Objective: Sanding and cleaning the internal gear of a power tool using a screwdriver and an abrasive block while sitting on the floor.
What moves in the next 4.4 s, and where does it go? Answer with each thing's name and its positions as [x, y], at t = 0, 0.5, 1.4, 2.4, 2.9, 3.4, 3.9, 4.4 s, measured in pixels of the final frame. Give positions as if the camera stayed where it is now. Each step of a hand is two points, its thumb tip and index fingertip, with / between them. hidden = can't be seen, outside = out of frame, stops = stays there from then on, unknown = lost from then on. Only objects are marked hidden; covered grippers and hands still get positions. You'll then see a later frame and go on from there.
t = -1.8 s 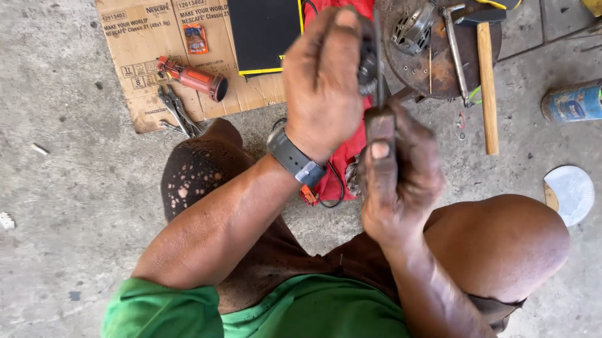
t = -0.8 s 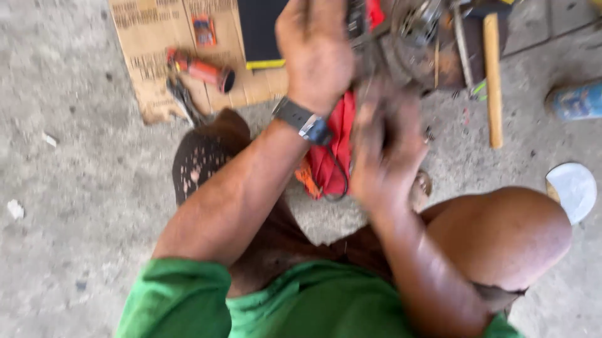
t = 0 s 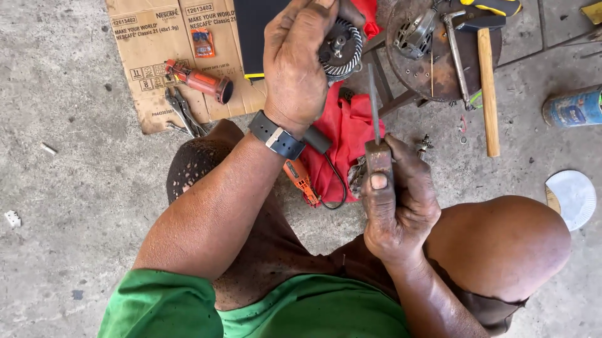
metal bevel gear assembly: [339, 49] [344, 52] [343, 55] [337, 56] [342, 60] [342, 56] [332, 37] [320, 35]
metal file with brown block handle: [378, 153] [374, 149] [369, 113] [376, 148] [371, 151] [367, 113] [363, 116] [355, 144]
left hand: [319, 4]/[351, 9] [327, 9]/[357, 17] [334, 37]/[345, 23] [328, 23]/[357, 26] [335, 20]/[353, 22] [326, 15]/[344, 23] [323, 2]/[338, 9] [305, 9]/[324, 11]
right hand: [377, 179]/[389, 144] [371, 173]/[381, 140] [365, 130]/[375, 111] [373, 176]/[389, 141] [367, 173]/[385, 139] [360, 127]/[376, 95] [363, 123]/[377, 91] [357, 155]/[367, 125]

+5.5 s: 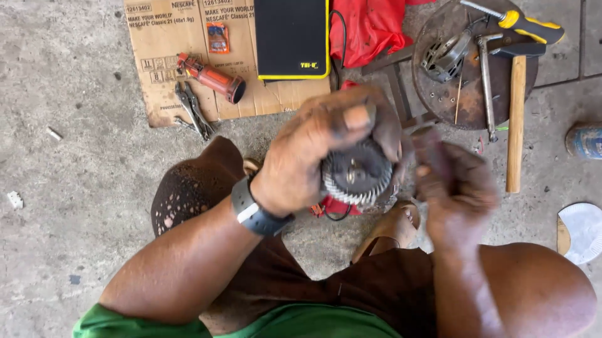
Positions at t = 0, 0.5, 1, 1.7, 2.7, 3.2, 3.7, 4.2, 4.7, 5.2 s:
metal bevel gear assembly: [357, 173] [368, 158] [379, 168] [381, 167] [384, 161] [382, 146] [374, 128] [378, 132] [380, 138] [382, 149]
metal file with brown block handle: [428, 146] [544, 156] [521, 177] [553, 136] [525, 145] [586, 113] [470, 208] [434, 206] [426, 202] [426, 215]
left hand: [358, 122]/[391, 148] [355, 94]/[396, 140] [385, 123]/[403, 151] [382, 158]/[394, 147] [393, 187]/[402, 143] [360, 117]/[376, 110] [365, 91]/[375, 99] [372, 93]/[395, 99] [373, 109]/[401, 110] [381, 112]/[401, 121]
right hand: [423, 176]/[443, 152] [583, 181]/[566, 169] [582, 177]/[586, 162] outside/[582, 151] outside/[584, 141] outside/[597, 101] [482, 245]/[470, 211] [428, 247]/[454, 208] [422, 240]/[450, 207] [421, 253]/[452, 223]

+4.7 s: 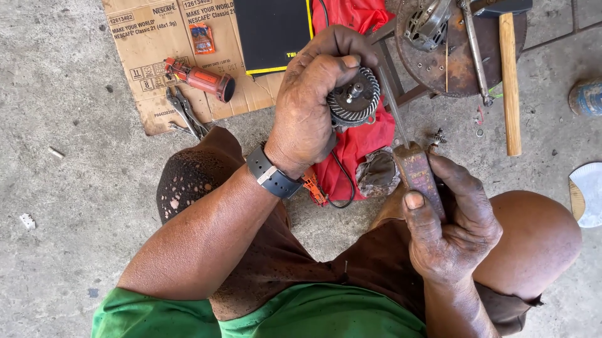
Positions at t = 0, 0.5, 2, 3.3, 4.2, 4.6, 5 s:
metal bevel gear assembly: [354, 96] [357, 106] [361, 107] [332, 75] [337, 81] [343, 80] [314, 51]
metal file with brown block handle: [412, 161] [414, 175] [410, 194] [398, 183] [374, 161] [364, 118] [361, 180]
left hand: [343, 66]/[371, 65] [351, 68]/[372, 76] [360, 68]/[382, 81] [309, 41]/[344, 45] [317, 49]/[350, 48] [323, 48]/[350, 55] [287, 27]/[319, 32]
right hand: [411, 199]/[436, 163] [413, 213]/[439, 179] [402, 224]/[426, 204] [391, 214]/[417, 184] [368, 179]/[392, 144] [364, 152]/[388, 114] [363, 200]/[373, 171]

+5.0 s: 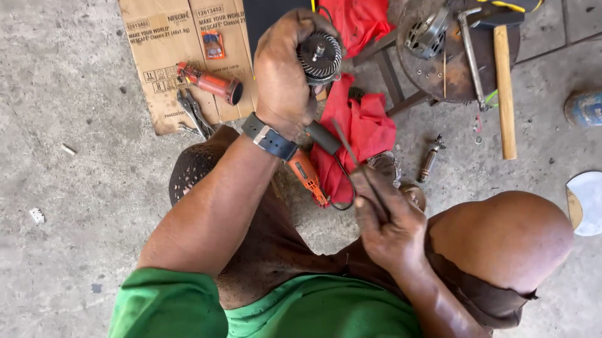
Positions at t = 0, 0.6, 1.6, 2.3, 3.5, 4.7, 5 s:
metal bevel gear assembly: [320, 56] [345, 96] [347, 100] [349, 93] [343, 62] [335, 78] [346, 87]
metal file with brown block handle: [362, 178] [379, 163] [388, 180] [376, 183] [358, 99] [369, 165] [372, 146]
left hand: [296, 34]/[325, 39] [342, 72]/[372, 71] [353, 67]/[359, 73] [345, 60]/[354, 64] [312, 37]/[324, 28] [318, 48]/[335, 47] [327, 56]/[340, 51]
right hand: [364, 198]/[374, 169] [376, 181]/[387, 158] [380, 206]/[398, 175] [368, 211]/[394, 181] [353, 137]/[371, 102] [362, 187]/[385, 154] [358, 167]/[383, 134]

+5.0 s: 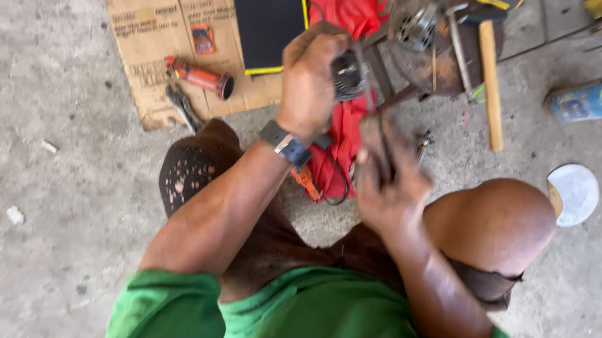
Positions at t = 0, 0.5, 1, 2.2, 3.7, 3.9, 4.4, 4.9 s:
metal bevel gear assembly: [347, 74] [342, 81] hidden [415, 60] [440, 78] [441, 76] [441, 78] [434, 65]
metal file with brown block handle: [374, 131] [367, 121] [473, 113] [457, 57] [472, 31] stops
left hand: [329, 42]/[342, 38] [319, 49]/[334, 54] [284, 48]/[294, 47] [421, 102]/[432, 3] [445, 119]/[469, 32] [444, 120]/[464, 27] [441, 121]/[462, 32] [448, 104]/[444, 29]
right hand: [360, 153]/[386, 119] [360, 156]/[380, 120] [470, 116]/[481, 104] [464, 64]/[478, 53] [471, 70]/[457, 51] [477, 70]/[461, 46] [476, 72]/[458, 52] [469, 60]/[440, 51]

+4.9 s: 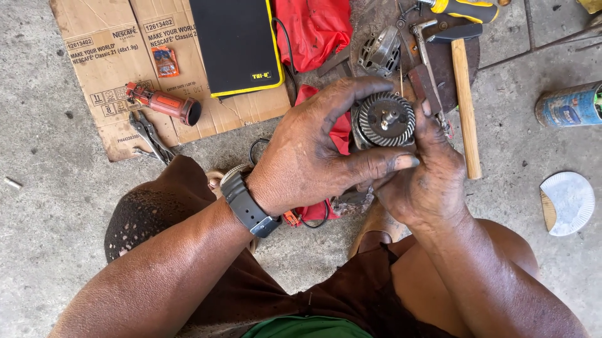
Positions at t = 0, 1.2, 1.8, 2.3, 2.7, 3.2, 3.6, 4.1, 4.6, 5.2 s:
metal bevel gear assembly: [385, 121] [356, 39] [367, 46] [368, 49] [365, 47] [366, 48] [365, 46] [371, 48] [367, 51] [308, 86]
left hand: [399, 172]/[388, 87] [383, 85]/[368, 46] [392, 91]/[376, 46] [391, 93]/[376, 41] [391, 92]/[376, 46] [390, 90]/[374, 39] [392, 91]/[373, 43] [395, 95]/[375, 42] [392, 97]/[374, 36] [294, 77]/[318, 60]
right hand: [424, 113]/[395, 97] [366, 103]/[354, 92] [365, 110]/[360, 89] [367, 107]/[351, 103] [354, 116]/[356, 89] [406, 104]/[349, 103] [383, 94]/[350, 110] [383, 86]/[353, 95] [389, 95]/[345, 95] [457, 103]/[467, 93]

